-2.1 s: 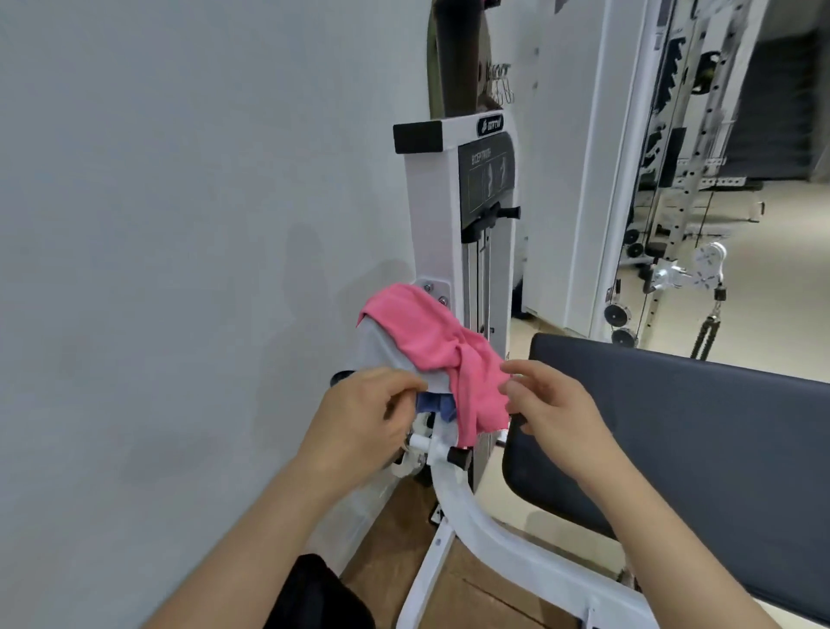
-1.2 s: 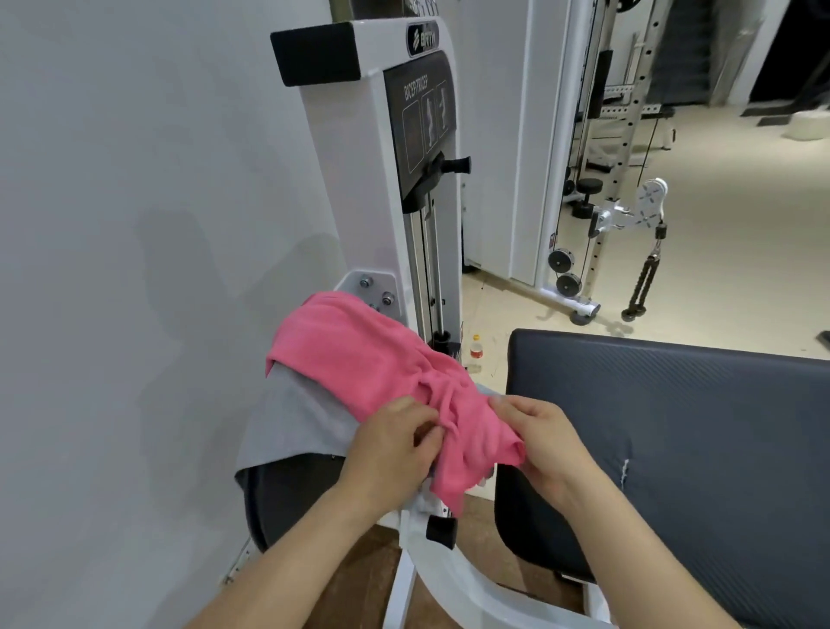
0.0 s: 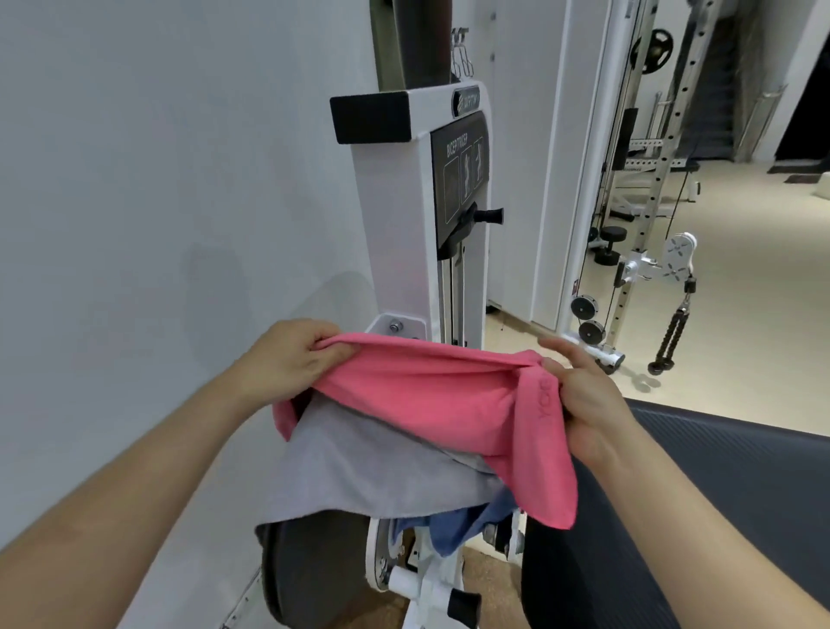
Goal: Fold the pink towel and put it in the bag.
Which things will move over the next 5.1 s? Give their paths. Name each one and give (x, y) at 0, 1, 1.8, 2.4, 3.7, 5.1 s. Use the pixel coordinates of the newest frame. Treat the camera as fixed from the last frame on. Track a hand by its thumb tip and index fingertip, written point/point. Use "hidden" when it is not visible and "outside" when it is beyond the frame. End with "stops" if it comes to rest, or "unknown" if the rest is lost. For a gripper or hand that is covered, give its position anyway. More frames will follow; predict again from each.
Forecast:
pink towel: (447, 402) (407, 446) hidden hidden outside outside
left hand: (355, 340)/(332, 360) (348, 272)/(365, 325) unknown
right hand: (534, 364)/(531, 340) (671, 340)/(663, 304) unknown

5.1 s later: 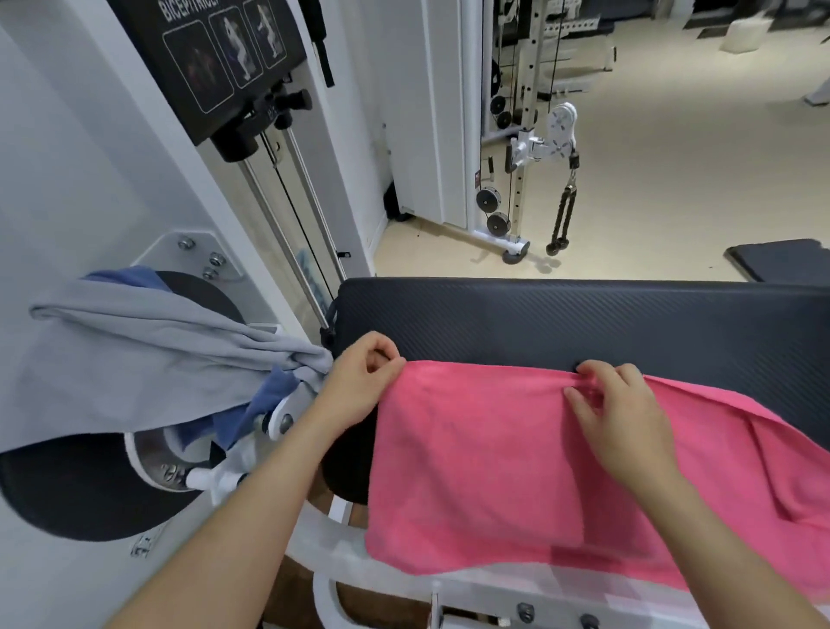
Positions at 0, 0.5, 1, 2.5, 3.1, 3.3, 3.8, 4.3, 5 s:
pink towel: (571, 473) (573, 421) (554, 402) (532, 398) (616, 406) (637, 403) (656, 422) (590, 348) (592, 407)
left hand: (401, 361)/(398, 362) (394, 301)/(387, 300) (366, 275)/(359, 278) (669, 395)/(695, 385) (806, 275)/(789, 280) (810, 276)/(780, 279) (820, 335)/(817, 302) outside (350, 477)/(337, 459)
right hand: (572, 392)/(580, 371) (616, 306)/(613, 297) (603, 289)/(604, 287) (808, 539)/outside outside outside outside (798, 500)/outside (499, 568)/(494, 489)

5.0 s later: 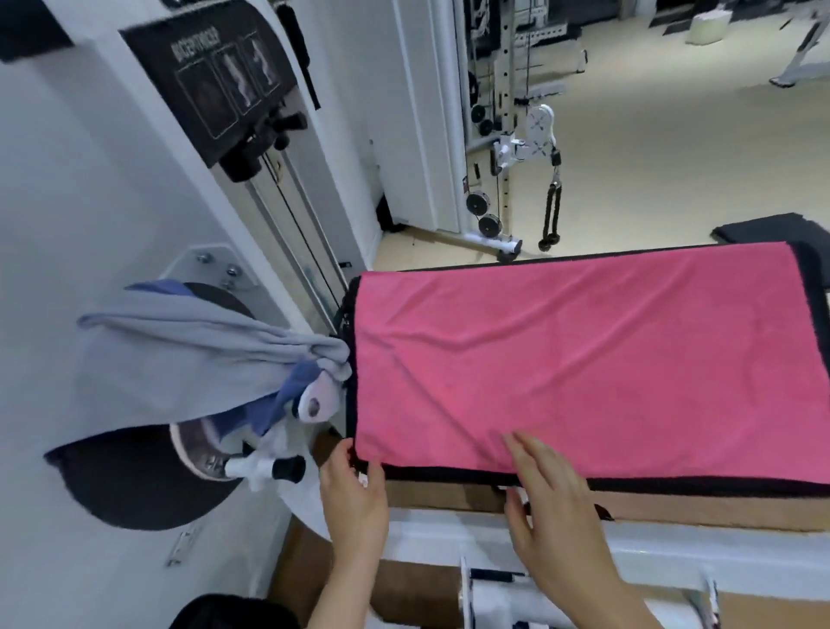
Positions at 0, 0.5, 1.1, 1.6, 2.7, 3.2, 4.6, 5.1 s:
pink towel: (584, 363) (559, 368) (527, 368) (541, 367) (656, 356) (670, 381) (695, 376) (672, 377)
left hand: (372, 454)/(358, 440) (363, 449)/(354, 444) (358, 442)/(360, 430) (367, 274)/(361, 262) (609, 158)/(625, 149) (786, 229)/(794, 228) (739, 245)/(748, 235) (479, 281)/(473, 267)
right hand: (515, 516)/(503, 446) (398, 490)/(373, 434) (369, 467)/(368, 446) (374, 448)/(375, 457) (744, 463)/(721, 455) outside outside outside

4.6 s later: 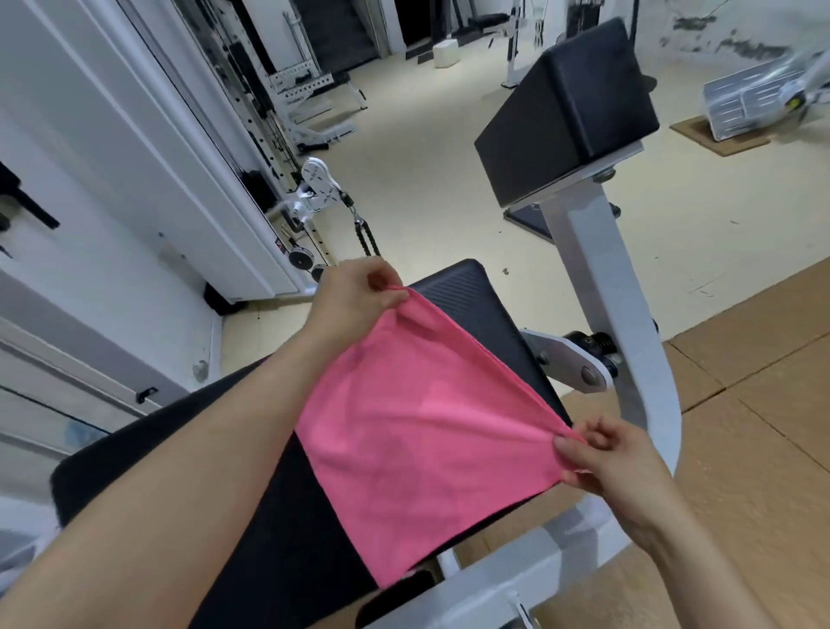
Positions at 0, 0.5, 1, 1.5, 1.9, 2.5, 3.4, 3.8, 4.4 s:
pink towel: (421, 428) (245, 565) outside (307, 517) (294, 486) (294, 485) (300, 471) stops
left hand: (404, 294)/(399, 289) outside outside (151, 451)/(145, 447) (135, 426)/(131, 422) (141, 422)/(141, 414) (237, 446)/(219, 403) outside outside
right hand: (552, 449)/(567, 446) (421, 435)/(403, 425) (322, 496)/(306, 442) (364, 366)/(356, 358) (345, 336)/(330, 332) (307, 365)/(297, 343) (333, 494)/(319, 449) (386, 480)/(385, 444) (436, 540)/(439, 546)

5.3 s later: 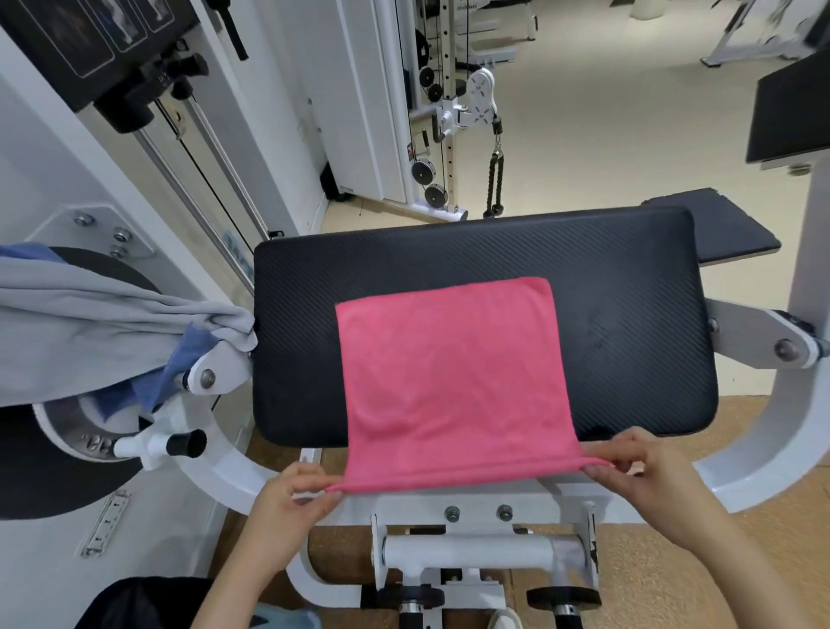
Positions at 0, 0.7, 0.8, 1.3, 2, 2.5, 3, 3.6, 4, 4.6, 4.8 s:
pink towel: (456, 383) (446, 344) (445, 346) (444, 344) (451, 345) (451, 345) (448, 345) (431, 362) (451, 352) (484, 353) (487, 353)
left hand: (342, 490)/(349, 486) (338, 303)/(344, 304) (342, 306)/(345, 305) (349, 303)/(340, 285) (400, 328)/(386, 293) (369, 355)/(350, 355) (361, 353)/(336, 325) (338, 400)/(340, 343) (389, 377)/(371, 304) (457, 338)/(489, 285) (471, 312)/(508, 280)
right hand: (583, 469)/(573, 453) (543, 281)/(541, 285) (540, 282)/(539, 283) (536, 291)/(541, 285) (428, 357)/(427, 316) (436, 348)/(437, 306) (473, 336)/(476, 298) (403, 387)/(395, 346) (416, 361)/(411, 325) (498, 348)/(491, 320) (505, 348)/(491, 320)

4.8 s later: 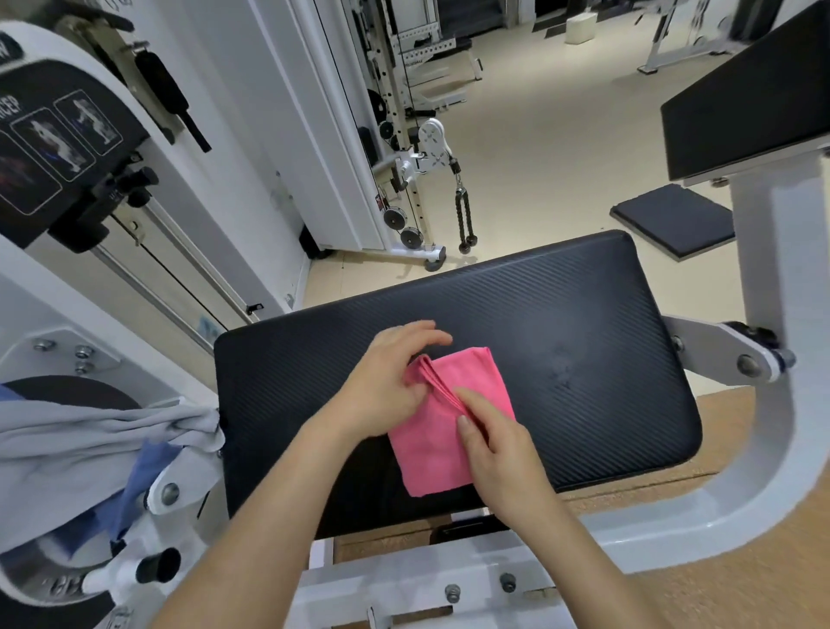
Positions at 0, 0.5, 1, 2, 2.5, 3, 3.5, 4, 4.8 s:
pink towel: (447, 420) (453, 420) (451, 422) (456, 414) (460, 415) (456, 418) (330, 538) (195, 393) (304, 468)
left hand: (424, 381)/(454, 343) (475, 352)/(474, 353) (476, 359)/(466, 360) (493, 434)/(474, 379) (485, 429)/(478, 373) (451, 460)/(450, 406) (310, 535)/(264, 410) (184, 425)/(175, 401) (292, 509)/(287, 501)
right hand: (463, 414)/(444, 387) (504, 411)/(503, 416) (504, 416)/(507, 415) (518, 436)/(519, 417) (501, 419)/(517, 419) (489, 428)/(507, 425) (320, 514)/(305, 486) (233, 391)/(207, 395) (341, 477)/(335, 465)

